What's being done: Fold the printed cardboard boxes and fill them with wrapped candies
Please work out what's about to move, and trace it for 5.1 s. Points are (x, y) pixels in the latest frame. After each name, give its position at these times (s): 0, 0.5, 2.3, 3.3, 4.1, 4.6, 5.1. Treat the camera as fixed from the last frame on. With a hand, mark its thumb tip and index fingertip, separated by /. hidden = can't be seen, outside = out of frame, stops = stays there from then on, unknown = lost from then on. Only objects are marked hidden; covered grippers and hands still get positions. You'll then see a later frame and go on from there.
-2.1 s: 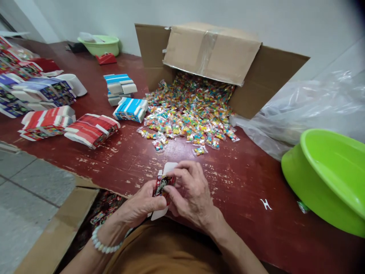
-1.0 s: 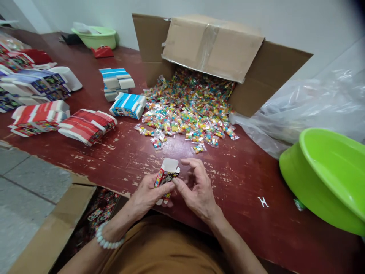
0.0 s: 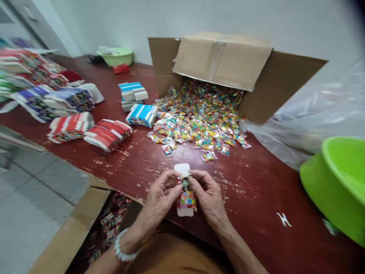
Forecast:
small printed candy box: (185, 193) (176, 199) (150, 219) (171, 201) (173, 204) (159, 206) hidden
left hand: (186, 185)/(181, 177) (179, 181)/(175, 172) (152, 214)/(156, 208) (175, 180)/(178, 175) (170, 175)/(187, 177) (162, 182)/(168, 173) unknown
right hand: (190, 178)/(189, 176) (184, 182)/(183, 183) (202, 158)/(205, 159) (177, 185)/(176, 174) (177, 186)/(179, 189) (163, 191)/(163, 189) (145, 142)/(151, 133)

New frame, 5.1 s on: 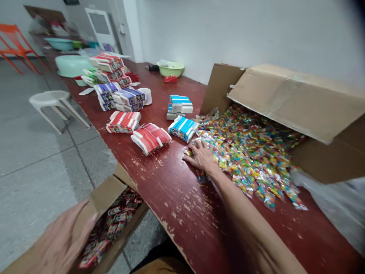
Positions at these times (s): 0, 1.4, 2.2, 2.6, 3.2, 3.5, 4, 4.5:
stack of flat red printed boxes: (149, 139) (149, 139) (153, 143) (153, 148) (160, 158) (164, 159) (174, 160) (180, 161)
smaller stack of flat red printed boxes: (158, 133) (158, 133) (148, 131) (151, 133) (152, 136) stops
right hand: (182, 155)/(189, 148) (198, 167)/(200, 159) (168, 145)/(157, 127) (167, 147)/(160, 136) (178, 152)/(171, 146) (179, 153)/(171, 148) (188, 170)/(185, 152) (195, 180)/(193, 170)

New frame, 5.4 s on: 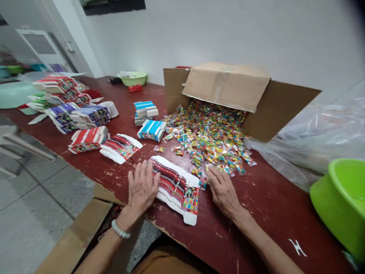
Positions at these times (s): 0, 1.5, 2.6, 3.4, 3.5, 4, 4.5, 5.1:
small printed candy box: (191, 202) (185, 225) (194, 239) (208, 237) (211, 242) (219, 211) (228, 207) (212, 208)
stack of flat red printed boxes: (173, 187) (165, 182) stops
left hand: (157, 174)/(152, 161) (200, 245)/(201, 251) (215, 244)/(212, 237) (233, 250)/(221, 230) (233, 251)/(219, 237) (241, 218)/(222, 213) (232, 208)/(212, 177) (219, 193)/(208, 184)
right hand: (211, 181)/(205, 172) (198, 214)/(200, 217) (207, 213)/(207, 220) (215, 212)/(219, 213) (216, 213)/(220, 214) (224, 203)/(216, 204) (228, 194)/(228, 176) (221, 191)/(219, 187)

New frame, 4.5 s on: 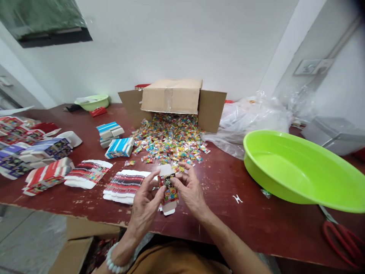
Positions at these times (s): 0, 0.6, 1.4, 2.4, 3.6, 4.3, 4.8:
small printed candy box: (168, 186) (158, 191) (157, 195) (157, 226) (157, 207) (156, 211) (156, 210)
wrapped candy packet: hidden hidden hidden (173, 177) (163, 195) (158, 197) (160, 196)
left hand: (168, 185)/(159, 171) (162, 180)/(159, 177) (159, 177)/(165, 190) (160, 210)/(164, 206) (159, 214)/(164, 198) (160, 215)/(164, 198) (161, 210)/(162, 195)
right hand: (171, 179)/(175, 167) (164, 178)/(168, 177) (165, 179)/(163, 180) (170, 185)/(167, 184) (169, 197)/(159, 200) (161, 194)/(161, 191) (170, 195)/(163, 198)

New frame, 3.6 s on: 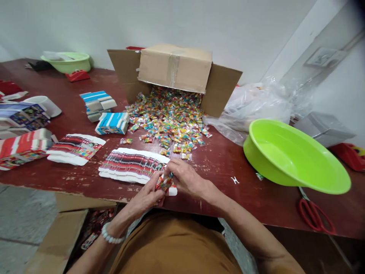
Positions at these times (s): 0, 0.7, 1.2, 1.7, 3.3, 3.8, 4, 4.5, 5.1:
small printed candy box: (163, 186) (162, 191) (162, 189) (162, 187) (119, 204) hidden hidden hidden hidden
small printed candy box: (173, 186) (173, 186) (173, 186) (173, 186) (168, 179) (172, 179) (174, 175) (166, 188) (157, 213)
right hand: (175, 178)/(166, 180) (167, 175)/(166, 171) (175, 175)/(167, 178) (164, 181)/(165, 182) (158, 197)/(159, 174) (168, 182)/(175, 166) (172, 171)/(176, 157) (165, 189)/(170, 182) (161, 200)/(168, 201)

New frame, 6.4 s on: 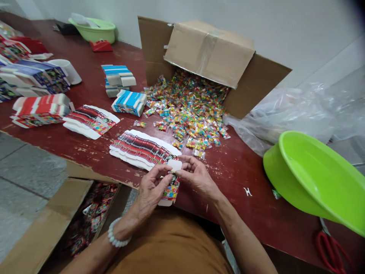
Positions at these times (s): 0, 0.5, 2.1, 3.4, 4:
small printed candy box: (171, 185) (167, 187) (138, 198) (165, 186) (162, 192)
wrapped candy packet: (199, 154) (199, 154) (175, 173) (172, 176) hidden
left hand: (174, 175)/(170, 169) (168, 166)/(177, 181) (140, 210)/(144, 198) (172, 196)/(174, 175) (167, 174)/(172, 181)
right hand: (175, 172)/(177, 164) (174, 170)/(173, 171) (183, 169)/(181, 169) (175, 170)/(172, 167) (167, 179)/(168, 171)

